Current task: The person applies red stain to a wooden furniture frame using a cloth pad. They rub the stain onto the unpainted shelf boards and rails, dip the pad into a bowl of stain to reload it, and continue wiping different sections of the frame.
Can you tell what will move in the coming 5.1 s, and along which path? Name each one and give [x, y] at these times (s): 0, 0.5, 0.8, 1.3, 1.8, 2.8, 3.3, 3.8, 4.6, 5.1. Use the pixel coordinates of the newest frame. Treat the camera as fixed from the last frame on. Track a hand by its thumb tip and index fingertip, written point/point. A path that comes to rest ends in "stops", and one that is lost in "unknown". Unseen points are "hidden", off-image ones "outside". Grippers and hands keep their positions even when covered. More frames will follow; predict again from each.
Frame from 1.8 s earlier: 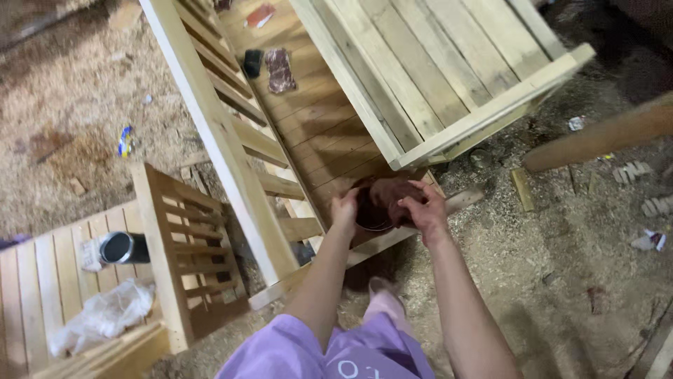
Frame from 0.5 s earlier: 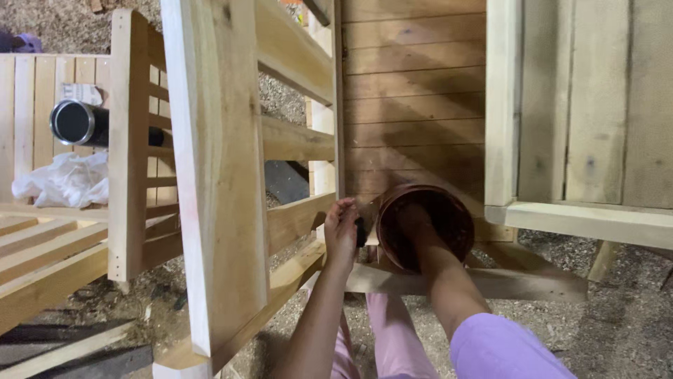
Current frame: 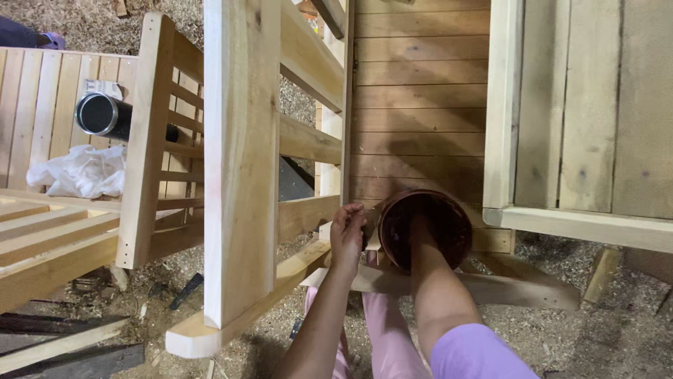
red stain-soaked cloth pad: hidden [417, 215] [419, 224] [421, 224] [420, 228] [427, 218] [427, 218] [424, 216] [422, 223] [413, 217]
left hand: [361, 212]/[361, 208] [381, 211]/[381, 203] [410, 204]/[397, 197] [411, 190]/[390, 193] [414, 193]/[407, 197] [420, 191]/[406, 201] [426, 196]/[408, 194] [420, 195]/[409, 196] [419, 195]/[390, 201] [412, 201]/[406, 204]
right hand: [407, 221]/[410, 218] [417, 220]/[415, 222] [441, 225]/[429, 216] [437, 221]/[433, 207] [423, 202]/[410, 208] [442, 200]/[427, 197] [430, 190]/[422, 196] [430, 195]/[419, 199] [439, 199]/[426, 199] [416, 229]/[413, 204]

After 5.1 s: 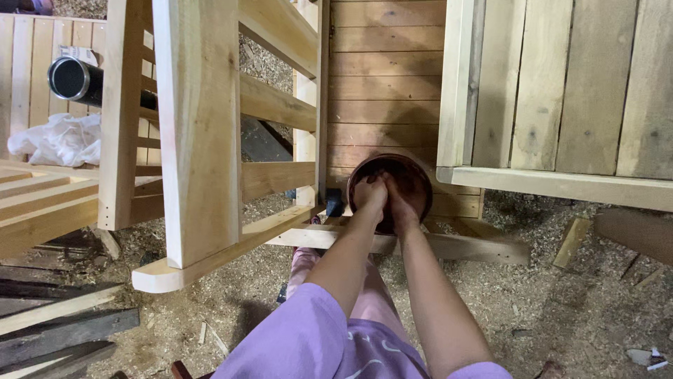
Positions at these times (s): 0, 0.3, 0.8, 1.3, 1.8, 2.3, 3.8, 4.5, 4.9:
left hand: [382, 171]/[378, 174] [380, 170]/[375, 175] [383, 168]/[378, 170] [386, 160]/[362, 169] [381, 166]/[371, 165] [375, 166]/[372, 170] [378, 170]/[379, 173] [381, 160]/[387, 174] [380, 147]/[382, 167]
right hand: [389, 199]/[386, 175] [400, 169]/[386, 172] [405, 166]/[399, 173] [421, 172]/[409, 169] [397, 164]/[387, 170] [385, 163]/[377, 171] [381, 171]/[384, 171] [383, 179]/[390, 169] [383, 194]/[395, 180]

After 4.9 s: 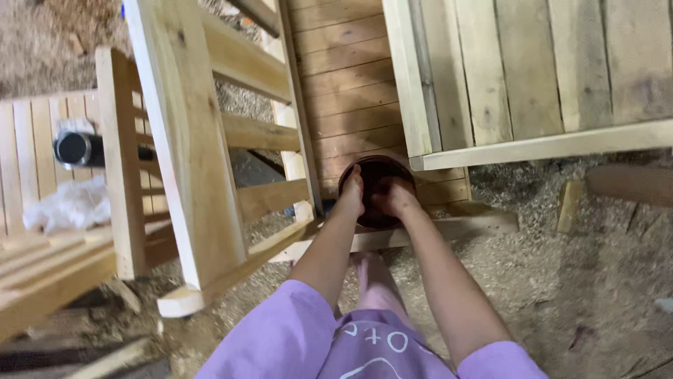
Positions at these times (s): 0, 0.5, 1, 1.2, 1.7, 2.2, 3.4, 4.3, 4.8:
red stain-soaked cloth pad: [374, 195] [380, 203] [444, 315] outside outside outside outside outside outside
left hand: [358, 153]/[366, 171] [377, 169]/[379, 184] [471, 294]/[461, 292] outside outside outside outside outside outside
right hand: [371, 195]/[380, 180] [382, 205]/[394, 196] [456, 338]/[456, 320] outside outside outside outside outside outside

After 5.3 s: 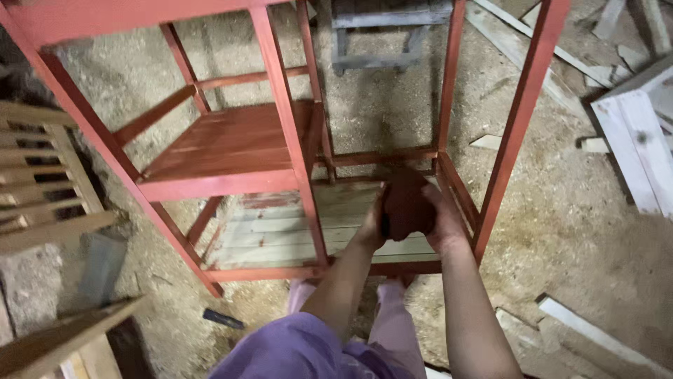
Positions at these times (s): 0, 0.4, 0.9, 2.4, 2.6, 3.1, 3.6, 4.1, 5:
red stain-soaked cloth pad: [406, 206] [401, 202] [400, 199] [357, 242] [423, 227] [348, 233] [399, 222] [444, 210] [439, 225]
left hand: [381, 180]/[398, 181] [377, 192]/[390, 188] [358, 230]/[356, 225] [345, 237]/[336, 225] [345, 237]/[339, 226] [341, 238]/[329, 225] [347, 240]/[338, 229] [348, 241]/[339, 229] [388, 245]/[374, 238]
right hand: [431, 189]/[427, 184] [414, 186]/[422, 177] [390, 210]/[406, 187] [363, 250]/[366, 225] [403, 230]/[415, 216] [349, 239]/[354, 220] [404, 209]/[401, 204] [438, 208]/[443, 205] [433, 235]/[448, 217]

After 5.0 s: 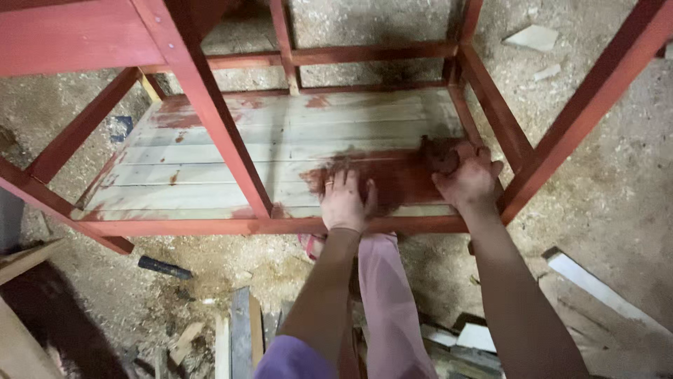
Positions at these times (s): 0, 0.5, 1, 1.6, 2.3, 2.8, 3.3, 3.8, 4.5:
red stain-soaked cloth pad: [446, 157] [442, 160] [437, 150] [438, 157] [322, 186] [420, 167] [295, 169] [283, 168] [259, 160]
left hand: [371, 183]/[353, 173] [366, 183]/[350, 169] [361, 182]/[349, 171] [360, 185]/[348, 170] [294, 192]/[297, 182] [248, 207]/[250, 199] [247, 222]/[247, 214] [251, 219]/[249, 211] [268, 227]/[259, 210]
right hand: [437, 171]/[461, 145] [435, 183]/[458, 148] [431, 172]/[454, 144] [438, 174]/[452, 152] [325, 190]/[328, 172] [415, 186]/[421, 160] [281, 178]/[294, 151] [277, 176]/[277, 154] [258, 134]/[251, 139]

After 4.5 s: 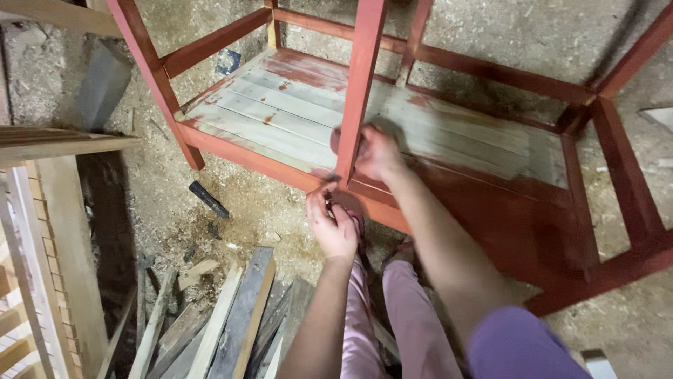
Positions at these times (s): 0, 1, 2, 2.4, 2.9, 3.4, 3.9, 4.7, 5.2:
red stain-soaked cloth pad: [350, 142] [374, 136] [451, 153] [460, 150] [534, 158] [391, 108] [467, 112] [433, 116] [506, 141]
left hand: [336, 207]/[335, 188] [373, 162]/[369, 135] [402, 150]/[396, 127] [382, 159]/[365, 130] [395, 146]/[386, 119] [369, 106]/[358, 93] [376, 127]/[365, 110] [381, 126]/[371, 112] [388, 117]/[379, 103]
right hand: [361, 117]/[352, 119] [377, 129]/[372, 120] [456, 145]/[465, 138] [436, 162]/[463, 143] [500, 150]/[527, 148] [386, 100]/[392, 93] [441, 120]/[458, 117] [425, 123]/[438, 114] [496, 137]/[502, 136]

